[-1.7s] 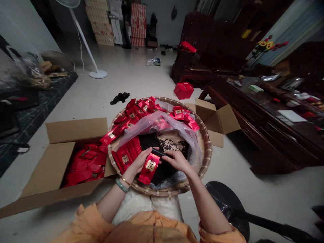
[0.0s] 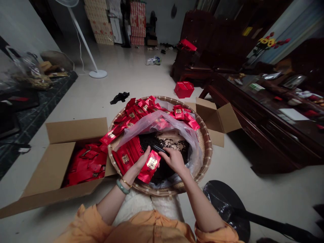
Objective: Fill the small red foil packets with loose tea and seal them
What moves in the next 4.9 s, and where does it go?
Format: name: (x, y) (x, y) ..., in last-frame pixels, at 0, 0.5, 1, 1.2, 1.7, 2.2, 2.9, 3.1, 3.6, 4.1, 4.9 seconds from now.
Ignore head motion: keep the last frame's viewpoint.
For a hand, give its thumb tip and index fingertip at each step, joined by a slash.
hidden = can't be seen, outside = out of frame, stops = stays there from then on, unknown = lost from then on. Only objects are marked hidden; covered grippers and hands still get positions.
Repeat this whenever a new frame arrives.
red foil packet with gold label: (149, 167) (150, 166) (152, 167) (153, 170) (172, 116) (177, 111) stops
black handheld heat sealer: (161, 150) (165, 146) (169, 149) (175, 152) stops
small stack of flat red foil packets: hidden hidden hidden hidden hidden (134, 161) (150, 156) (151, 158) (154, 161) stops
left hand: (150, 146)/(158, 163) (154, 150)/(159, 162) (156, 150)/(155, 151) (156, 152)/(155, 154) (138, 146)/(140, 143) (131, 155)/(127, 145) (148, 156)/(148, 156) (149, 157)/(149, 157) (153, 160)/(153, 160) stops
right hand: (160, 153)/(160, 150) (167, 147)/(165, 150) (163, 151)/(162, 149) (158, 153)/(157, 157) (186, 127)/(185, 126) (135, 169)/(136, 164) (158, 154)/(161, 143) (159, 156)/(163, 145) (160, 153)/(164, 144) (163, 154)/(162, 148) (160, 155)/(161, 157)

